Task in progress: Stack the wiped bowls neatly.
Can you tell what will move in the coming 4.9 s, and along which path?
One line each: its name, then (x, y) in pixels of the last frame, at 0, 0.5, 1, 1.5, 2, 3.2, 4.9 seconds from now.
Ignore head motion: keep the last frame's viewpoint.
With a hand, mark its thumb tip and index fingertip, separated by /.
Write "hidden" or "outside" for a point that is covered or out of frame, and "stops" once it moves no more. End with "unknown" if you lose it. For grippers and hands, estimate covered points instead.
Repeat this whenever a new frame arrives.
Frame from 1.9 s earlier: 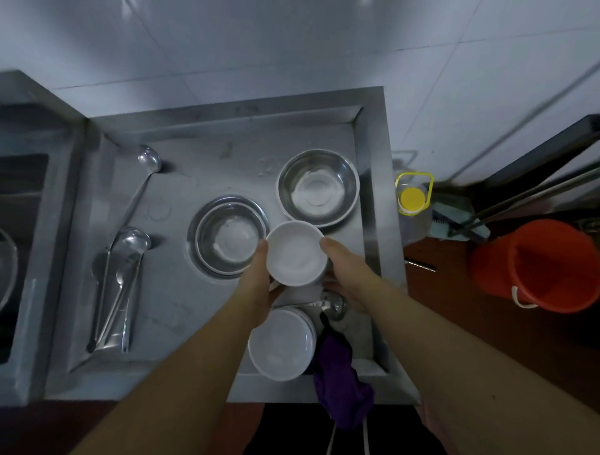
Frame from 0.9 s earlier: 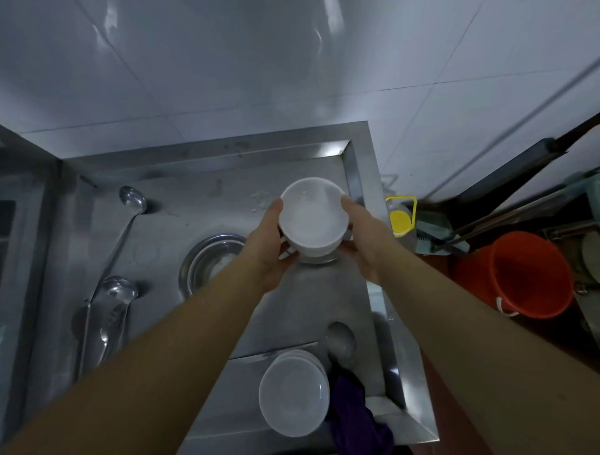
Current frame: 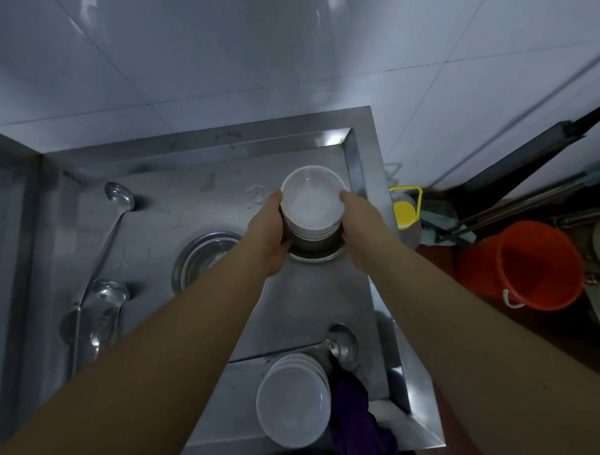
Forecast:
stack of white bowls: (313, 204) (295, 247) (295, 247) (295, 247) (295, 247) (309, 224) (308, 174)
stack of white bowls: (293, 401) (293, 401) (295, 403) (290, 348) (311, 182) (317, 180) (312, 122)
steel basin: (315, 235) (315, 235) (315, 235) (315, 235) (315, 235) (310, 227) (310, 179)
left hand: (289, 194)/(298, 201) (270, 347)/(277, 355) (260, 361)/(276, 388) (257, 313)/(276, 322) (274, 153)/(291, 167) (269, 227)/(276, 235) (281, 186)/(286, 197)
right hand: (340, 193)/(336, 198) (321, 359)/(311, 358) (316, 360)/(304, 362) (323, 296)/(314, 305) (362, 137)/(352, 163) (353, 233)/(350, 242) (341, 195)/(345, 196)

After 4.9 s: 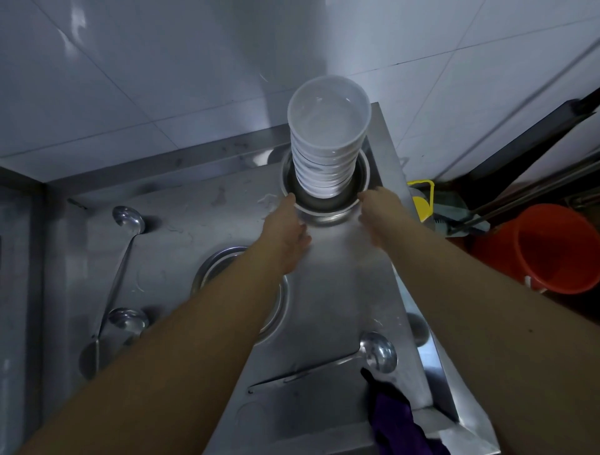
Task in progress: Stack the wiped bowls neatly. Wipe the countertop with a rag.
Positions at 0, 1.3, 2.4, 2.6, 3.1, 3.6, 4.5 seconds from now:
stack of white bowls: (328, 124) (324, 144) stops
steel ladle: (330, 364) (330, 364) (330, 364) (336, 360) (339, 356) (305, 356) (164, 374)
left hand: (299, 194)/(304, 205) outside (233, 408)/(234, 401) (281, 386)/(282, 381) (304, 372)/(305, 368) (277, 383)/(279, 394) (157, 419)/(156, 415)
right hand: (360, 197)/(362, 198) outside/(362, 427) (315, 408)/(319, 397) (334, 393)/(326, 398) (343, 389)/(333, 389) (340, 396)/(335, 385) (258, 420)/(250, 424)

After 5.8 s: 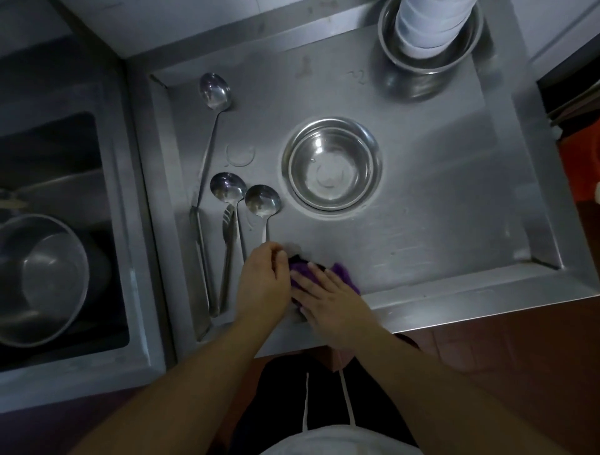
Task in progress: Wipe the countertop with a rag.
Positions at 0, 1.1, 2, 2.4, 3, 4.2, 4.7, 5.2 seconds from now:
purple rag: (317, 280) (441, 245) (404, 253) (479, 173) (502, 166) (374, 128) (313, 60) (332, 55)
left hand: (282, 251)/(287, 252) (338, 238)/(323, 212) (351, 229)/(334, 212) (360, 231)/(343, 214) (361, 235)/(347, 219) (322, 214)/(310, 203) (303, 203)/(295, 186) (258, 152)/(249, 140)
right hand: (304, 308)/(292, 286) (451, 271)/(433, 247) (422, 279)/(398, 259) (460, 195)/(465, 166) (495, 194)/(495, 161) (377, 150)/(370, 129) (309, 78)/(307, 55) (327, 66)/(331, 43)

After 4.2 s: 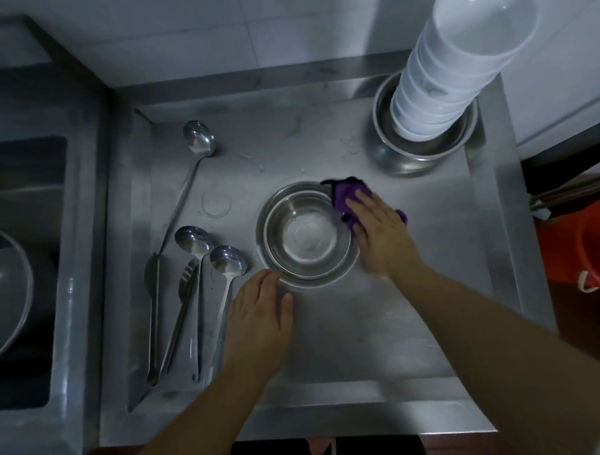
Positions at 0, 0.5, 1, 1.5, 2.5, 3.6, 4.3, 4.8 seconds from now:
steel ladle: (223, 300) (223, 300) (223, 300) (223, 300) (223, 300) (213, 311) (206, 290) (201, 295)
steel ladle: (198, 293) (198, 293) (198, 293) (198, 293) (198, 293) (214, 289) stops
purple rag: (357, 204) (304, 126) (324, 123) (258, 149) (283, 340) (263, 378) stops
left hand: (285, 295)/(277, 275) (268, 279)/(265, 254) (227, 217)/(222, 198) (212, 226)/(208, 208) (197, 290)/(196, 268) (197, 339)/(197, 340) (200, 335)/(205, 330) (202, 336)/(211, 332)
right hand: (357, 226)/(353, 202) (298, 141)/(300, 117) (318, 132)/(326, 110) (265, 164)/(260, 146) (269, 387)/(268, 340) (217, 317)/(208, 323) (207, 294)/(210, 292) (202, 296)/(196, 306)

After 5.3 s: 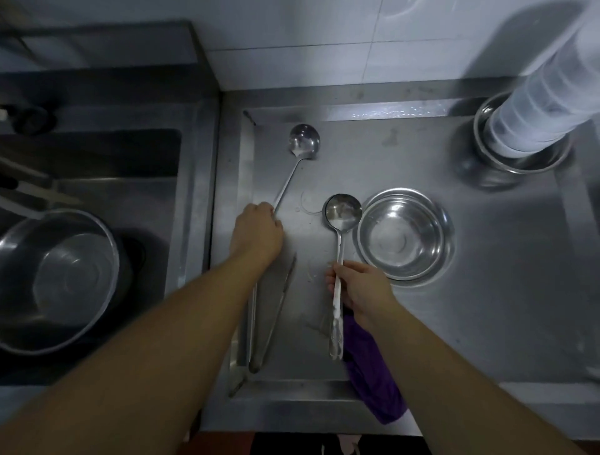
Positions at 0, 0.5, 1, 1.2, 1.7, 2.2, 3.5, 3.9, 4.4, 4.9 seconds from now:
steel ladle: (338, 265) (346, 267) (345, 269) (346, 279) (348, 281) (364, 284) (533, 295) (531, 297) (527, 294) (527, 294)
steel ladle: (338, 265) (352, 265) (349, 271) (349, 282) (351, 285) (373, 287) (545, 297) (536, 297) (522, 293) (522, 293)
steel ladle: (287, 180) (290, 181) (332, 225) (343, 262) (340, 278) (362, 284) (535, 295) stops
left hand: (275, 218)/(271, 214) (270, 219)/(273, 219) (321, 260)/(327, 256) (335, 293)/(344, 291) (339, 307)/(341, 304) (365, 310)/(371, 307) (526, 332)/(526, 337) (526, 325)/(522, 326) (471, 327)/(464, 320) (283, 332)/(254, 304)
right hand: (334, 266)/(328, 271) (342, 269)/(335, 271) (342, 267)/(334, 271) (344, 273)/(334, 275) (345, 275)/(332, 281) (361, 281)/(348, 287) (532, 301)/(535, 301) (534, 303)/(532, 304) (504, 300)/(502, 292) (307, 317)/(315, 310)

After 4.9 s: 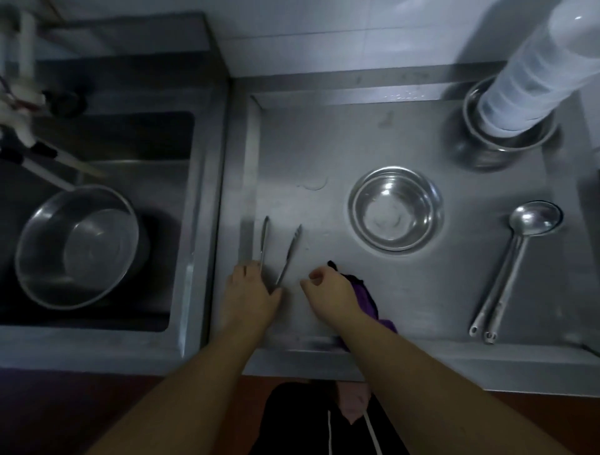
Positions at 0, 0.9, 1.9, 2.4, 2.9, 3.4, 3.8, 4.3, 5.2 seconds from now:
steel tongs: (275, 263) (297, 251) (474, 262) (474, 264) (473, 266) (473, 266) (473, 266) (473, 266) hidden
purple rag: (364, 305) (364, 305) (364, 305) (364, 305) (378, 336) (369, 287) (277, 306) (318, 186) (262, 147)
left hand: (281, 289)/(256, 265) (293, 277)/(279, 260) (474, 289)/(454, 270) (481, 292)/(456, 271) (376, 284)/(367, 272) (247, 277)/(244, 269) (238, 263)/(241, 257) (241, 242)/(240, 230) (227, 207)/(222, 194)
right hand: (303, 277)/(311, 274) (343, 273)/(350, 270) (550, 301)/(555, 297) (542, 292)/(539, 290) (410, 300)/(403, 281) (363, 306)/(361, 282) (267, 329)/(255, 312) (311, 203)/(311, 184) (255, 162)/(254, 142)

